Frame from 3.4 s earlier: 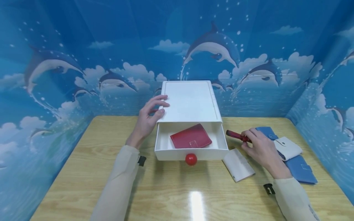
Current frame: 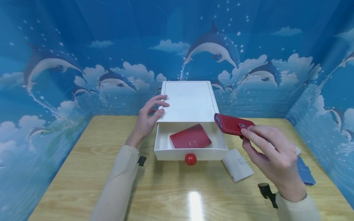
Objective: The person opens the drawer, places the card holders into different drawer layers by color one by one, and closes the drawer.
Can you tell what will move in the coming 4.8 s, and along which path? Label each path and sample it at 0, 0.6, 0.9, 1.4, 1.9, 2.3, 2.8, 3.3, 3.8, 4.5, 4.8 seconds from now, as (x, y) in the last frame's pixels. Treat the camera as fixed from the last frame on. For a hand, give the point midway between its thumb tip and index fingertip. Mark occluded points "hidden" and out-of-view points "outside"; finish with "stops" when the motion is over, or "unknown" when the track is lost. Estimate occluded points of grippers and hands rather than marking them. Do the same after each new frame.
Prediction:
red card holder with snap strap: (234, 125) (215, 129) (208, 131) (196, 135) (189, 130) (186, 126) (186, 128) (188, 132) stops
right hand: (243, 138) (225, 141) (217, 143) (204, 144) (197, 136) (194, 132) (193, 131) (195, 136) (193, 150) (191, 161) (192, 161)

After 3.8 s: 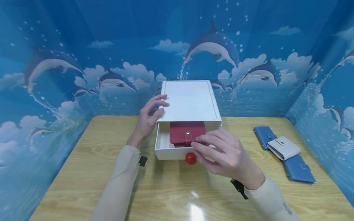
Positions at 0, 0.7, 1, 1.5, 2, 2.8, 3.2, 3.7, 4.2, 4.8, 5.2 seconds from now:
white drawer with red knob: (191, 150) (191, 150) (191, 150) (191, 148) (191, 147) (191, 145) (191, 143) (191, 140) (191, 137) (190, 136) (191, 134)
right hand: (193, 149) (192, 160) (192, 160) (192, 157) (191, 157) (190, 155) (191, 154) (190, 151) (190, 148) (191, 145) (190, 144)

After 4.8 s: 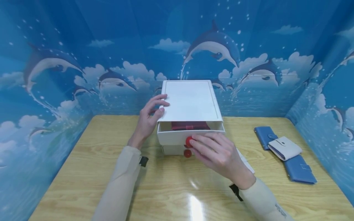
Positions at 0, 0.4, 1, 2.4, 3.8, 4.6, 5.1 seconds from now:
right hand: (191, 146) (190, 144) (190, 141) (190, 135) (194, 146) (187, 153) (184, 151)

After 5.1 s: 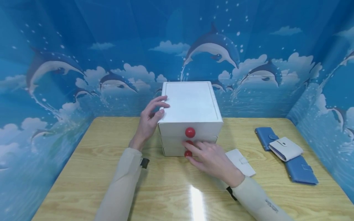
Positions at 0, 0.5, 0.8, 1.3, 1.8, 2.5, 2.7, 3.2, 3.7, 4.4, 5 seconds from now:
white drawer with red knob: (189, 142) (189, 143) (189, 145) (189, 146) (189, 146) (189, 146) (189, 147) (189, 147) (189, 149) (189, 150) (189, 152)
right hand: (184, 152) (183, 152) (184, 156) (188, 156) (186, 154) (186, 155) (186, 155) (186, 157) (187, 159) (186, 162) (187, 164)

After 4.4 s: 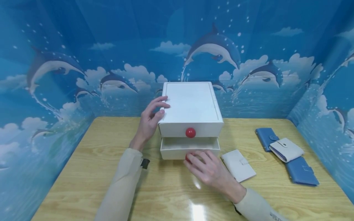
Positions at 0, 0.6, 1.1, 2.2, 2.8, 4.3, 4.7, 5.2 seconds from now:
right hand: (187, 163) (187, 164) (187, 168) (189, 173) (200, 170) (230, 157) (232, 159) (230, 161)

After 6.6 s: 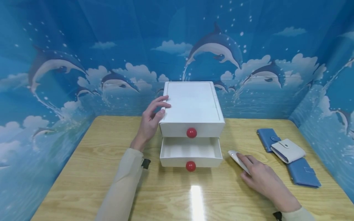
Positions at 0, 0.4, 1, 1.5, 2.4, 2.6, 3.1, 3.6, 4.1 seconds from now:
long white card holder: (240, 161) (242, 156) (244, 156) (245, 152) (250, 150) (246, 150) (237, 151) (228, 152) (217, 152)
right hand: (239, 163) (246, 162) (249, 160) (249, 158) (254, 158) (252, 159) (244, 161) (236, 164) (226, 163)

